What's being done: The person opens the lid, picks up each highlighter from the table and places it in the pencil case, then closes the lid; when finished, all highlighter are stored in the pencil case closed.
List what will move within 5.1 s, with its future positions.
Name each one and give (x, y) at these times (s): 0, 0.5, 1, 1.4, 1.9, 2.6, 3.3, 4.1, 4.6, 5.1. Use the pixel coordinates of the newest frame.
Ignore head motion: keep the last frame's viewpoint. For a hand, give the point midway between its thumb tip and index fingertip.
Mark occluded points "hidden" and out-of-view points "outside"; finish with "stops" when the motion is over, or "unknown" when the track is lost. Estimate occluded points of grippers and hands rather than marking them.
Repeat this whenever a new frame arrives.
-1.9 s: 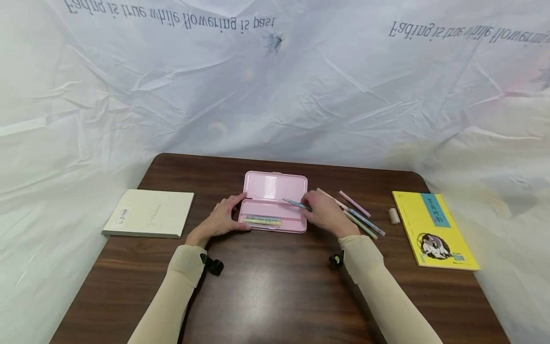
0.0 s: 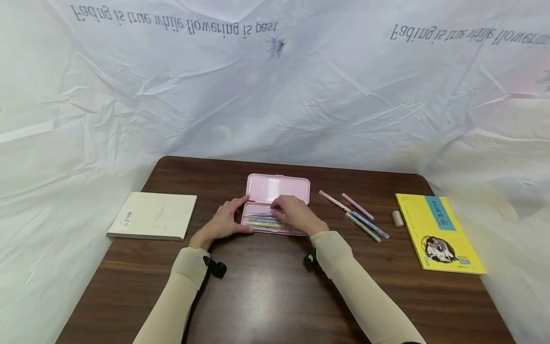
green highlighter: (363, 227) (363, 227) (363, 227) (363, 227) (363, 227) (362, 225) (361, 224) (303, 206) (277, 204) (268, 205)
right hand: (273, 213) (298, 209) (342, 220) (369, 227) (374, 233) (375, 232) (372, 231) (315, 210) (287, 208) (274, 209)

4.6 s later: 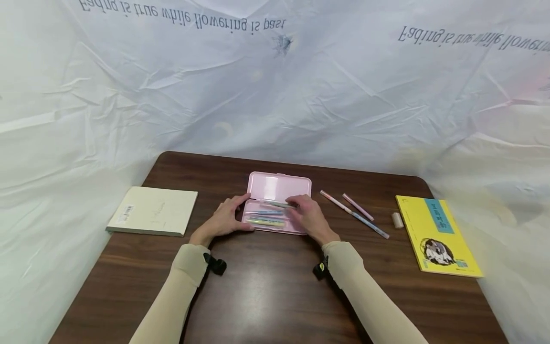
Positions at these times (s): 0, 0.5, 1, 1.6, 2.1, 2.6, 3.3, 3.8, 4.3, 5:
green highlighter: (279, 204) (270, 204) stops
right hand: (289, 207) (275, 208) (275, 209) (278, 207) (306, 204) (342, 212) (380, 225) stops

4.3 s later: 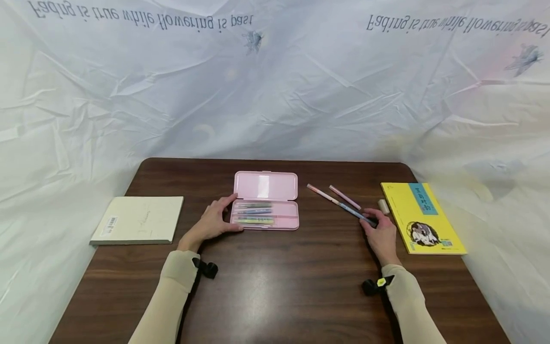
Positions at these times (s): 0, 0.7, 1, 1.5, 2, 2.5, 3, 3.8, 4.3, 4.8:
blue highlighter: (356, 213) (357, 213) (356, 212) (332, 208) (300, 202) (262, 203) (254, 206) stops
right hand: (367, 216) (367, 216) (366, 215) (341, 211) (307, 204) (272, 206) (260, 208) (262, 206) (299, 195) (334, 195)

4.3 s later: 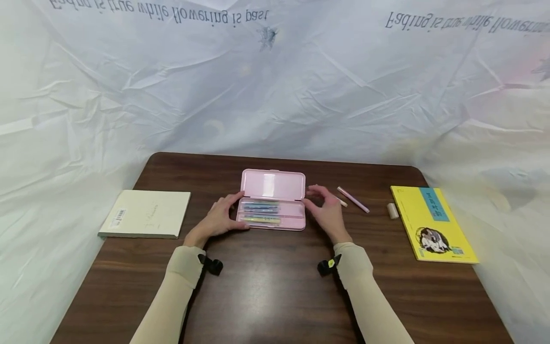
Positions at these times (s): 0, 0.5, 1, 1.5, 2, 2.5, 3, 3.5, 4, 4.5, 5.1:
orange-pink highlighter: (333, 197) (333, 197) (333, 197) (331, 194) (331, 194) (331, 194) (332, 192) (320, 197) (291, 197) (268, 203) (264, 210)
right hand: (307, 195) (343, 197) (348, 200) (347, 201) (347, 202) (347, 201) (348, 201) (333, 201) (306, 203) (285, 209) (280, 211)

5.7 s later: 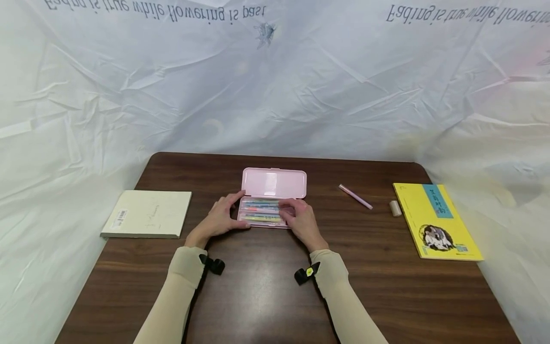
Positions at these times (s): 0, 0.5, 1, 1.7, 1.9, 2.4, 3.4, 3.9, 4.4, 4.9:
lilac-pink highlighter: (356, 197) (356, 197) (356, 197) (356, 197) (356, 197) (356, 197) (356, 197) (357, 196) (351, 196) (325, 196)
right hand: (280, 211) (286, 204) (326, 197) (367, 199) (367, 199) (370, 199) (370, 202) (370, 201) (366, 202) (338, 202)

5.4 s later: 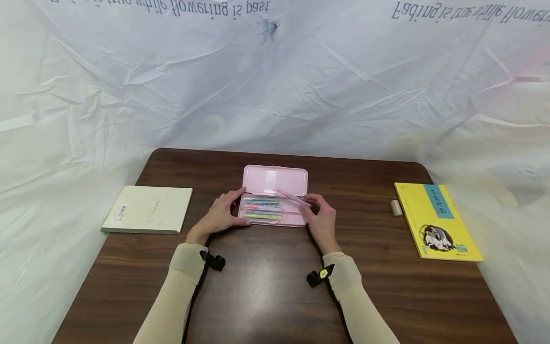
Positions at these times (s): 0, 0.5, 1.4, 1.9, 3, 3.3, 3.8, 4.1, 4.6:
pink pencil case: (274, 196) (274, 196) (274, 196) (274, 196) (274, 196) (274, 201) (272, 208) stops
lilac-pink highlighter: (294, 198) (270, 200) (270, 203) (271, 204) (271, 204) (271, 204) hidden hidden hidden
right hand: (304, 202) (284, 205) (282, 206) (294, 188) (307, 173) (310, 186) (304, 210) stops

